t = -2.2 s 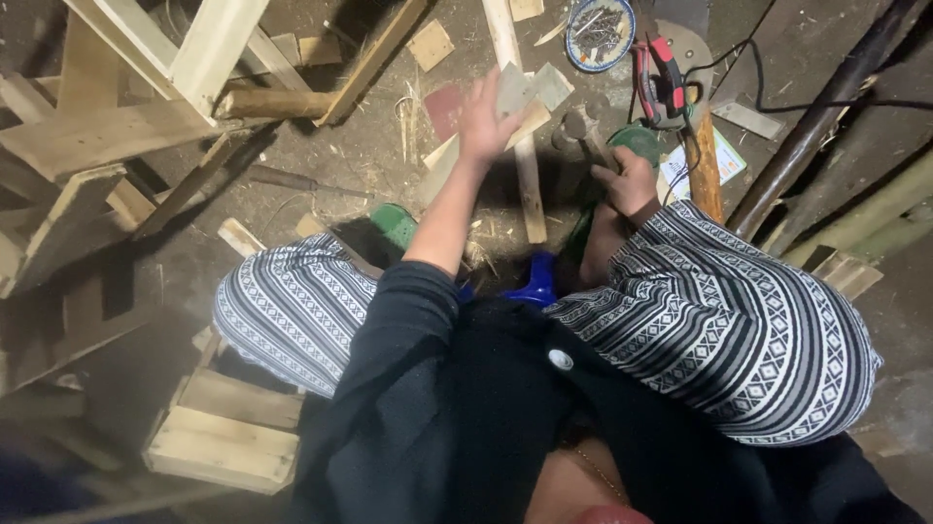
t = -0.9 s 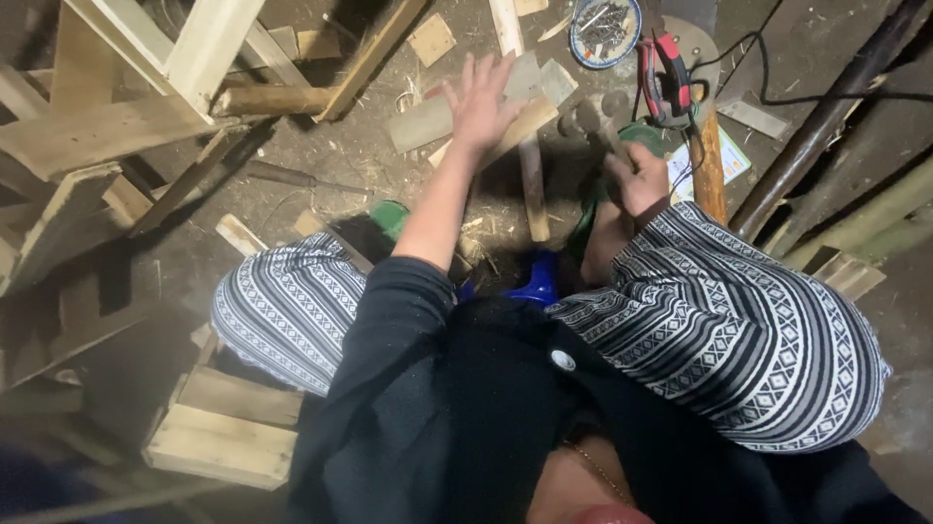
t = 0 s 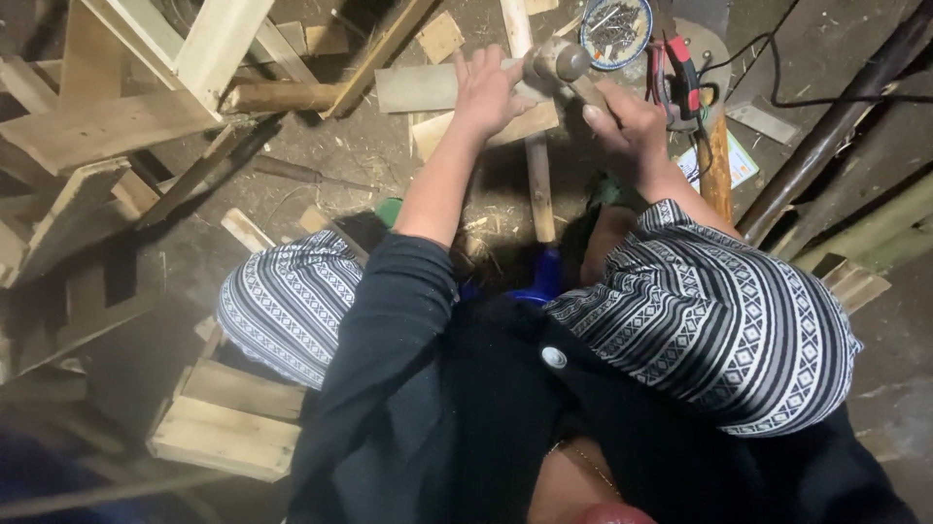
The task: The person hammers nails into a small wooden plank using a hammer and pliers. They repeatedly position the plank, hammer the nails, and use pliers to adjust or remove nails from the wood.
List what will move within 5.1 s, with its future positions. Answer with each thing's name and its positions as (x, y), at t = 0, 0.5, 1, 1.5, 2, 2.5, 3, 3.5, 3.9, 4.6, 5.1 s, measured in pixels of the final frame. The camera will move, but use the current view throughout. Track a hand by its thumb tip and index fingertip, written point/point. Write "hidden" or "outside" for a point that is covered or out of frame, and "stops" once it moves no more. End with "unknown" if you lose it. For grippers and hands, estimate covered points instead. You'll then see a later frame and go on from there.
small grey wooden plank: (455, 86) (454, 86) (454, 86) (450, 89) (460, 94) (474, 134) (444, 209) (388, 280) (371, 276) (364, 253) (352, 299)
wooden-handled hammer: (590, 93) (621, 88) (606, 104) (582, 114) (613, 157) (599, 151) (603, 148) (566, 206) stops
left hand: (529, 103)/(527, 59) (528, 102)/(533, 51) (528, 102)/(532, 49) (523, 98)/(527, 45) (524, 95)/(519, 31) (516, 126)/(520, 48) (446, 155)/(484, 120) (305, 202)/(405, 181) (309, 228)/(344, 151) (322, 223)/(219, 135) (241, 281)/(189, 241)
right hand: (590, 115)/(589, 89) (610, 104)/(608, 69) (605, 125)/(599, 99) (594, 130)/(593, 109) (619, 169)/(623, 147) (606, 170)/(616, 142) (620, 167)/(631, 151) (802, 304)/(802, 285) (450, 343)/(436, 318) (360, 301)/(336, 188) (371, 320)/(324, 236)

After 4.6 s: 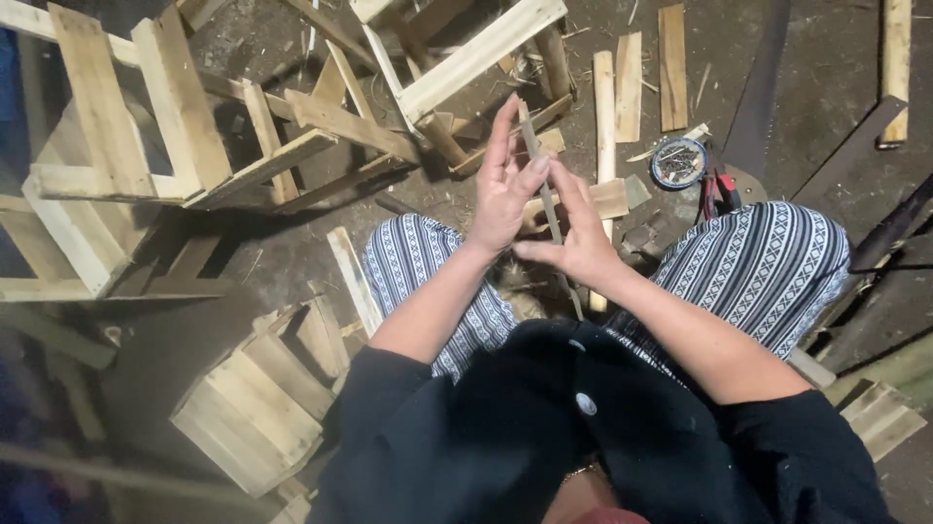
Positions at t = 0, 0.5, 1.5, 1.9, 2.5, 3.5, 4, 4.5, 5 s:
small grey wooden plank: (550, 204) (543, 221) (545, 221) (570, 194) (559, 191) (550, 226) (548, 229) (555, 228) (556, 228)
red and black pliers: (719, 186) (719, 186) (719, 186) (719, 186) (719, 186) (719, 186) (719, 186) (700, 204) (704, 210)
left hand: (545, 165)/(512, 100) (503, 169)/(499, 129) (524, 166)/(480, 94) (568, 204)/(545, 136) (570, 246)/(555, 156) (531, 257)/(550, 212) (532, 260)/(547, 213) (532, 251)/(555, 222) (538, 250)/(553, 222)
right hand: (517, 251)/(547, 159) (524, 264)/(532, 182) (539, 256)/(522, 192) (564, 192)/(571, 173) (581, 191)/(605, 196) (661, 304)/(665, 274) (643, 281)/(663, 273) (675, 238)/(687, 216) (692, 232)/(690, 238)

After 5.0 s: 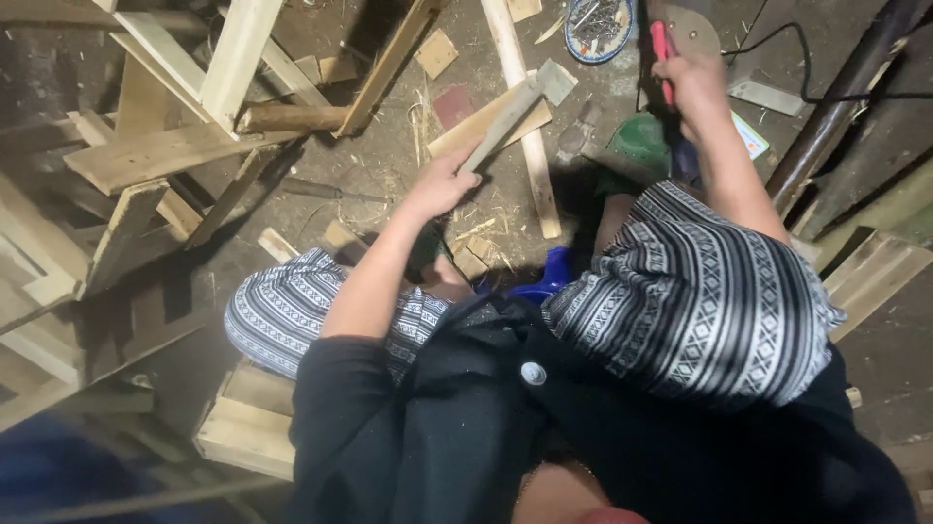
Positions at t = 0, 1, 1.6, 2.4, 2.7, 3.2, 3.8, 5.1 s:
small grey wooden plank: (488, 141) (483, 139) (480, 134) (474, 130) (464, 143) (478, 147) (478, 139) (480, 125)
red and black pliers: (660, 55) (554, 134) (569, 117) (630, 106) (640, 117) (629, 121) (585, 119) (669, 114)
left hand: (475, 180)/(483, 134) (480, 167)/(483, 131) (474, 160)/(471, 130) (449, 155)/(475, 122) (446, 161)/(469, 134) (450, 180)/(467, 134) (471, 173)/(474, 128) (480, 161)/(460, 107)
right hand: (665, 67)/(664, 76) (568, 181)/(577, 126) (580, 141)/(590, 120) (620, 137)/(621, 113) (616, 142)/(631, 126) (606, 141)/(624, 122) (579, 130)/(581, 108) (657, 144)/(696, 110)

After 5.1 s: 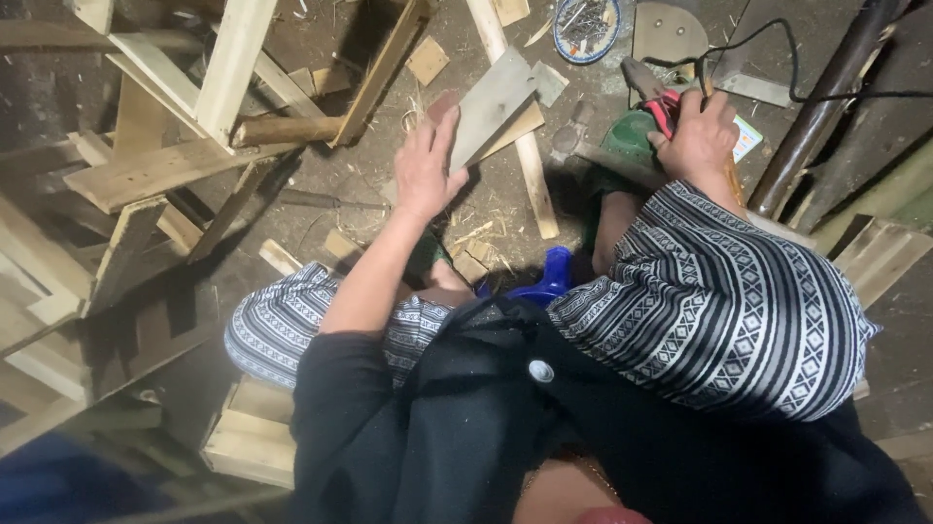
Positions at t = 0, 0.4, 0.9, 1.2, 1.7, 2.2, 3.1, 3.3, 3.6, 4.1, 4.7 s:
small grey wooden plank: (472, 127) (480, 134) (483, 133) (486, 132) (489, 133) (489, 133) (488, 134) (490, 135) (492, 136) (489, 135) (485, 140)
red and black pliers: (660, 106) (647, 102) (651, 107) (643, 104) (595, 87) (609, 75) (589, 102) (544, 141) (558, 112) (552, 128) (663, 123)
left hand: (474, 162)/(452, 109) (475, 176)/(462, 117) (488, 169)/(470, 117) (490, 167)/(481, 118) (485, 175)/(492, 126) (481, 175)/(491, 126) (495, 157)/(479, 108) (502, 160)/(486, 113) stops
right hand: (653, 135)/(690, 99) (641, 137)/(657, 88) (666, 123)/(676, 103) (658, 137)/(651, 113) (593, 120)/(595, 81) (591, 104)/(596, 72) (588, 143)/(590, 91) (561, 156)/(552, 119) (575, 118)/(574, 91) (562, 144)/(574, 111) (664, 162)/(682, 115)

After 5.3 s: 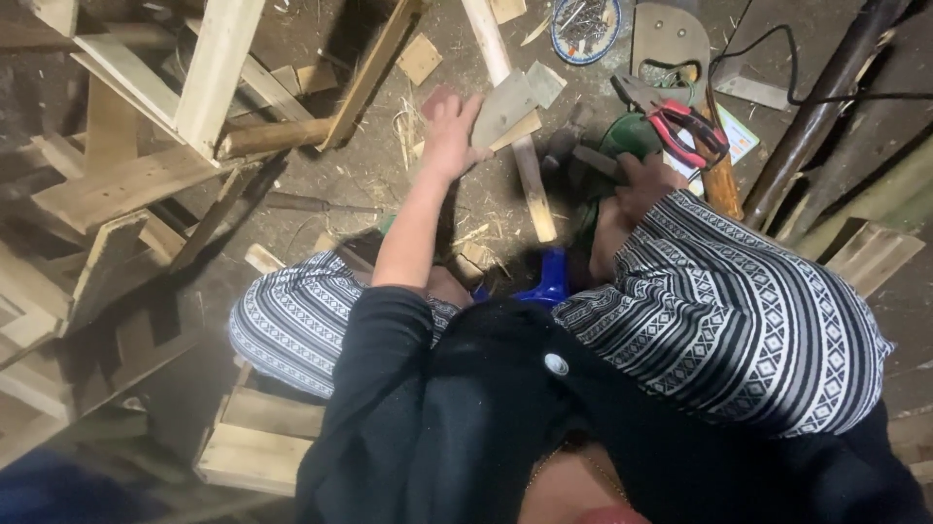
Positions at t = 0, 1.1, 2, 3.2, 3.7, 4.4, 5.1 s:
small grey wooden plank: (478, 131) (479, 131) (520, 161) (519, 160) (514, 160) (505, 152) (489, 130)
wooden-handled hammer: (604, 163) (625, 119) (586, 107) (576, 99) (571, 98) (629, 130) (627, 131)
left hand: (487, 155)/(478, 94) (500, 131)/(470, 79) (549, 152)/(509, 102) (544, 148)/(502, 96) (533, 150)/(500, 100) (532, 136)/(496, 98) (480, 91)/(501, 78)
right hand: (633, 206)/(636, 199) (618, 157)/(620, 138) (582, 123)/(610, 137) (582, 115)/(599, 112) (577, 114)/(593, 108) (637, 156)/(654, 133) (643, 160)/(656, 133)

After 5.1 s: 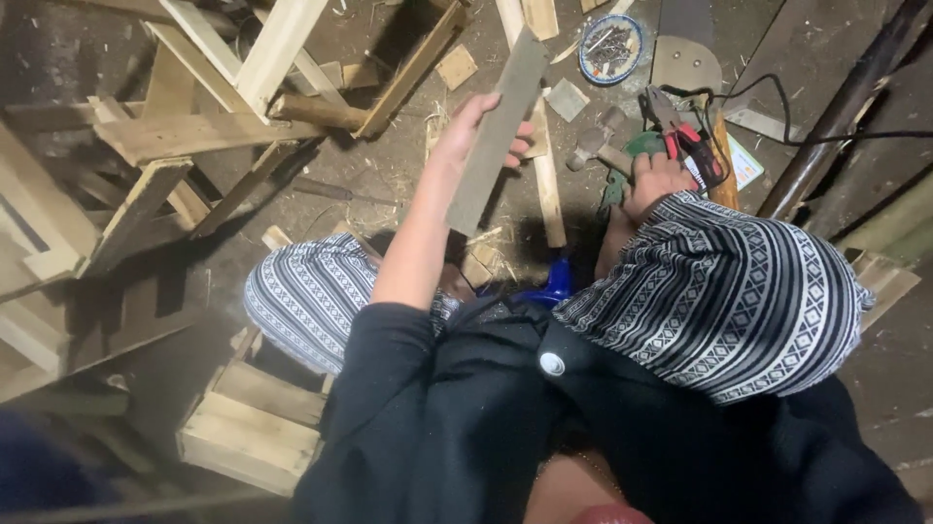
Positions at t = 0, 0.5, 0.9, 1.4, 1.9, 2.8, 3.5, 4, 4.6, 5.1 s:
small grey wooden plank: (497, 134) (472, 167) (413, 243) (386, 290) (375, 198) (225, 195) (201, 228) (219, 251) (216, 267) (237, 263)
wooden-handled hammer: (620, 160) (607, 192) (607, 192) (607, 192) hidden hidden hidden hidden hidden hidden
left hand: (494, 95)/(513, 91) (437, 151)/(495, 131) (377, 262)/(429, 181) (382, 258)/(403, 206) (319, 192)/(371, 122) (141, 206)/(146, 125) (137, 225)/(165, 148) (128, 242)/(168, 158) (102, 268)/(135, 181) (117, 270)/(150, 163)
right hand: (631, 187)/(645, 165) (625, 98)/(608, 63) (454, 272)/(407, 228) (402, 273)/(370, 235) (414, 219)/(373, 153) (390, 230)/(373, 212) (381, 274)/(359, 252) (400, 295)/(367, 278) (410, 300)/(388, 294) (407, 299)/(424, 294)

